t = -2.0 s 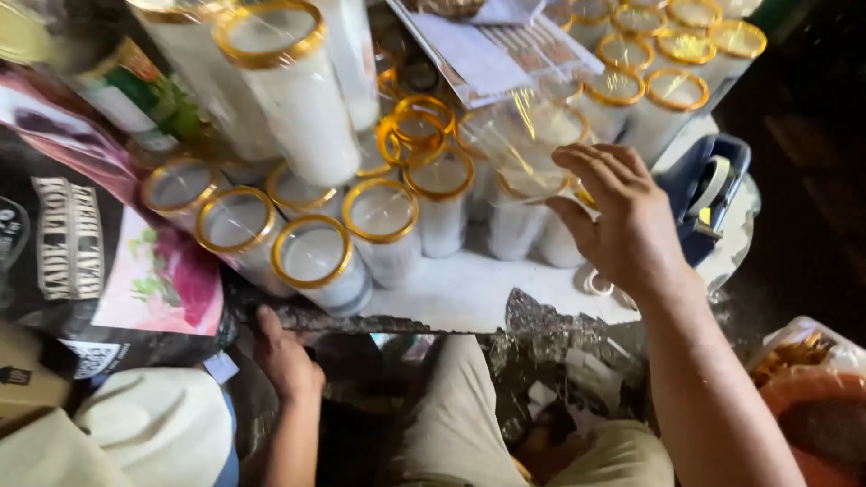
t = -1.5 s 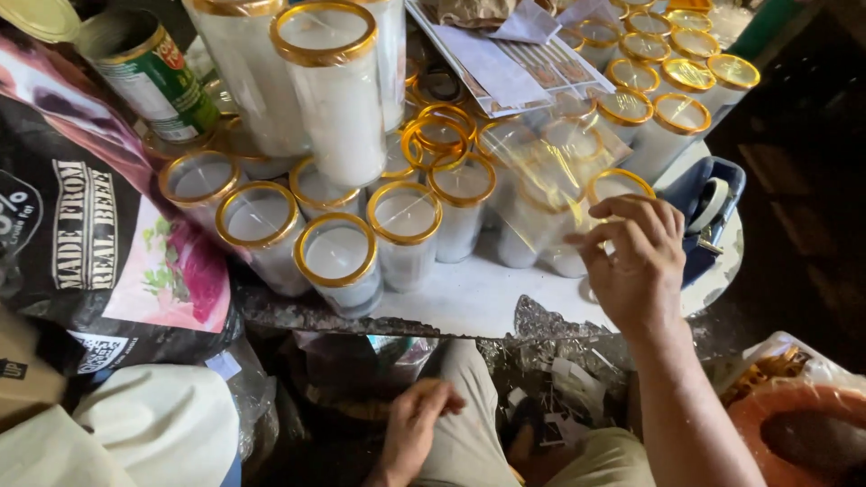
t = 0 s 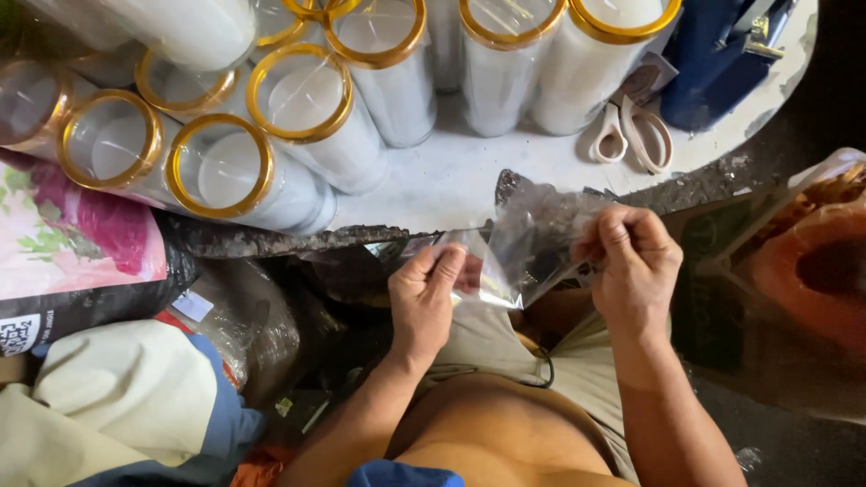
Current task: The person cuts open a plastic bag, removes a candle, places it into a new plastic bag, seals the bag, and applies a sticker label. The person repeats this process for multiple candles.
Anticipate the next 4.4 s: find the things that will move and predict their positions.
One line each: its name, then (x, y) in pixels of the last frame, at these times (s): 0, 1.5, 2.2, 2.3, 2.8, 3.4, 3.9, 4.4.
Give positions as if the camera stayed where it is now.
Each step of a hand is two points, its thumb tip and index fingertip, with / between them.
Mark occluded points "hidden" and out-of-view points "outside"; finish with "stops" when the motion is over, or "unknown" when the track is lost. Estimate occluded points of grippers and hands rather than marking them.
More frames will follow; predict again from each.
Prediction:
clear plastic bag: (521, 250) (511, 277) (459, 295) (460, 297) (480, 312) (443, 304) (454, 300) (456, 300)
white-handled scissors: (625, 119) (635, 122) (652, 209) (645, 232) (593, 249) (566, 319) (560, 352) (558, 343)
left hand: (462, 252)/(473, 254) (470, 251)/(476, 251) (432, 238)/(444, 240) (428, 238)/(441, 241) (458, 257)/(469, 254) (435, 228)/(438, 227) (458, 233)/(457, 230) (465, 237)/(466, 235)
right hand: (605, 211)/(599, 224) (616, 137)/(637, 122) (626, 249)/(649, 192) (624, 278)/(628, 220) (532, 289)/(560, 231) (552, 369)/(544, 307) (561, 393)/(541, 333) (560, 388)/(543, 335)

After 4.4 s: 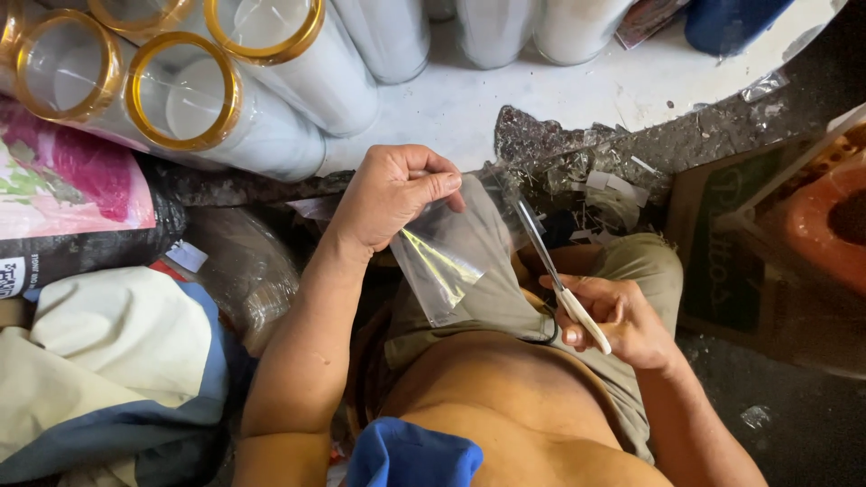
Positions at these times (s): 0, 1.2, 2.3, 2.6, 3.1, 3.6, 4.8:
clear plastic bag: (453, 246) (452, 262) (464, 267) (463, 267) (473, 273) (472, 281) (576, 238)
white-handled scissors: (559, 287) (554, 278) (553, 273) (551, 273) (552, 271) (586, 261) (717, 198)
left hand: (463, 180)/(464, 177) (477, 202)/(489, 196) (487, 209)/(510, 186) (488, 214)/(510, 191) (497, 221)/(517, 201) (500, 226)/(522, 203) (486, 287)/(514, 254)
right hand: (563, 338)/(548, 286) (555, 333)/(541, 280) (554, 331)/(542, 275) (551, 328)/(541, 273) (549, 326)/(541, 270) (583, 323)/(576, 262) (672, 194)/(701, 162)

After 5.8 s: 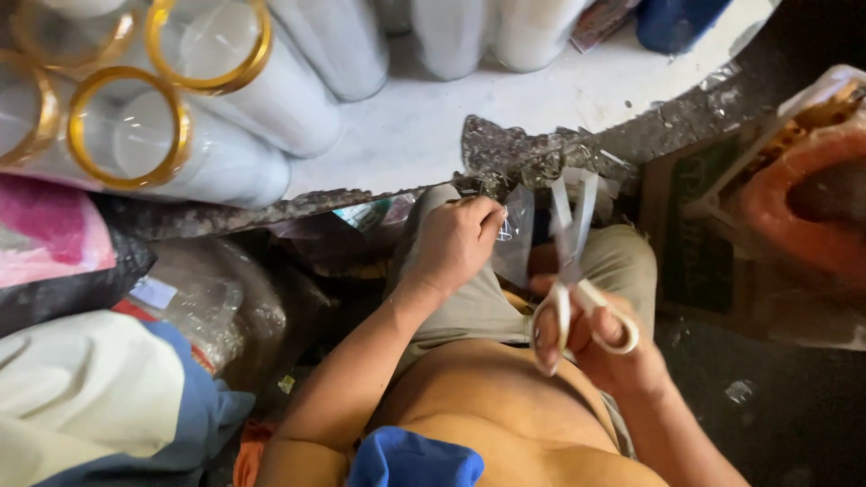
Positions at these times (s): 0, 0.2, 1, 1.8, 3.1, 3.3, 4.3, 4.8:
clear plastic bag: (514, 237) (523, 228) (507, 215) (513, 269) (507, 283) (507, 282) (525, 227) (526, 247)
white-handled scissors: (571, 277) (560, 292) (575, 275) (584, 54) (619, 38) stops
white gold-rimmed glass candle: (537, 31) (537, 31) (537, 31) (537, 31) (472, 87) (473, 87) (503, 59) (503, 59)
left hand: (504, 216)/(502, 211) (517, 213)/(513, 216) (470, 223)/(464, 228) (484, 289)/(488, 287) (472, 290)/(475, 294) (473, 289)/(476, 294) (533, 276)/(535, 280) (494, 257)/(507, 254)
right hand: (601, 307)/(535, 282) (599, 316)/(524, 299) (566, 310)/(548, 282) (575, 68)/(599, 65) (458, 187)/(502, 36) (453, 176)/(501, 57) (542, 262)/(548, 248) (564, 270)/(552, 269)

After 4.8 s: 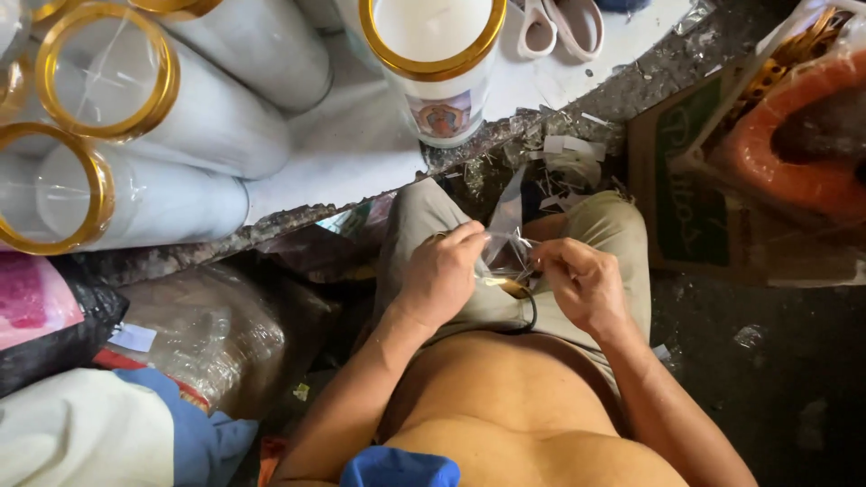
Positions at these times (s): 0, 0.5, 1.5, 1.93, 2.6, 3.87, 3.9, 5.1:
clear plastic bag: (505, 237) (504, 224) outside outside outside outside outside (437, 41)
white gold-rimmed glass candle: (437, 61) (437, 61) (437, 61) (437, 61) (443, 84) (461, 77) (461, 78) (452, 141)
left hand: (474, 252)/(488, 246) (473, 265)/(472, 277) (388, 119)/(415, 59) (440, 163)/(443, 127) (457, 137)/(358, 0) (392, 62)/(388, 28) (402, 60)/(401, 30) (492, 180)/(419, 62)
right hand: (546, 256)/(534, 256) (543, 245)/(550, 238) (507, 24)/outside (483, 38)/(475, 22) (475, 115)/outside (514, 92)/(511, 72) (514, 91)/(511, 75) (478, 242)/(482, 133)

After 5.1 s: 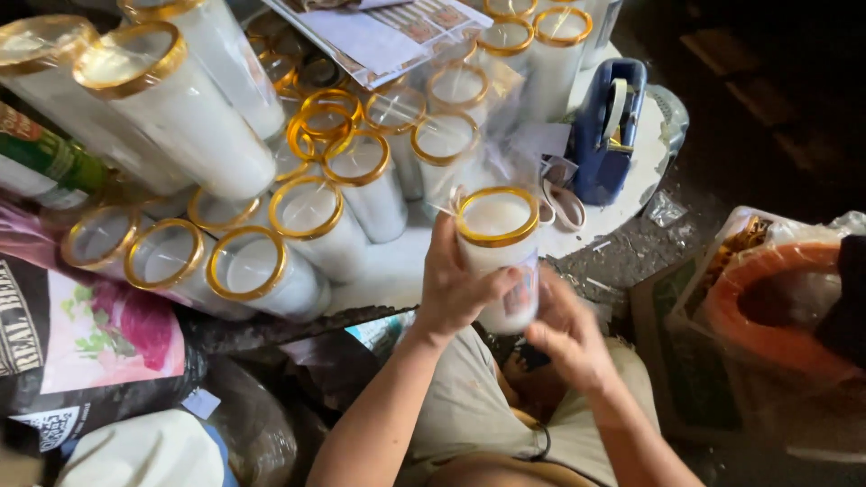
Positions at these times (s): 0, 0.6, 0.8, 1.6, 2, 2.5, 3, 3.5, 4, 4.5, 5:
clear plastic bag: (498, 203) (526, 235) (563, 254) (477, 368) (462, 473) (443, 400) (436, 389) (461, 405) (443, 450) (463, 450) (477, 404)
white gold-rimmed glass candle: (501, 257) (522, 304) (547, 309) (459, 331) (453, 413) (438, 405) (430, 392) (439, 400) (423, 449) (447, 469) (461, 419)
left hand: (528, 278)/(488, 212) (530, 336)/(515, 252) (549, 387)/(519, 280) (463, 368)/(455, 326) (438, 394)/(468, 404) (431, 438)/(420, 372) (446, 412)/(417, 379) (456, 396)/(453, 416) (418, 422)/(450, 386) (435, 439)/(494, 446) (495, 439)/(484, 381)
right hand: (515, 325)/(518, 257) (524, 323)/(526, 308) (531, 327)/(526, 306) (569, 450)/(550, 411) outside (453, 377)/(457, 392) (450, 381)/(463, 392) (441, 418)/(434, 392) (462, 460)/(438, 450) (500, 413)/(484, 417) (488, 373)/(491, 379)

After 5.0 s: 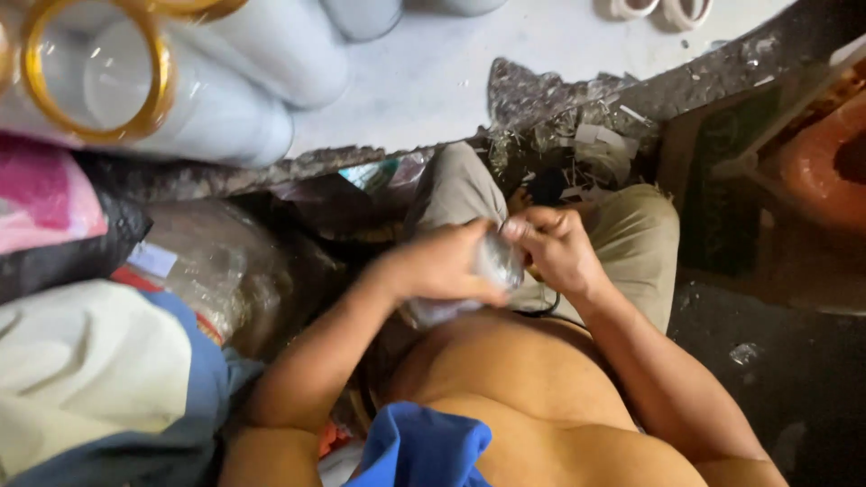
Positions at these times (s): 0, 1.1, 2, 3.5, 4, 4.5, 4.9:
clear plastic bag: (487, 264) (482, 250) (482, 248) (473, 255) (473, 259) (477, 263) (472, 272)
white gold-rimmed glass candle: (467, 277) (467, 267) (472, 262) (470, 259) (469, 263) (474, 266) (467, 275)
left hand: (506, 307)/(497, 237) (491, 268)/(512, 197) (494, 273)/(481, 207) (495, 291)/(478, 247) (497, 296)/(479, 245) (497, 306)/(482, 239) (433, 248)/(484, 235)
right hand: (503, 229)/(506, 235) (492, 211)/(496, 215) (482, 203)/(483, 206) outside outside outside (496, 252)/(450, 201)

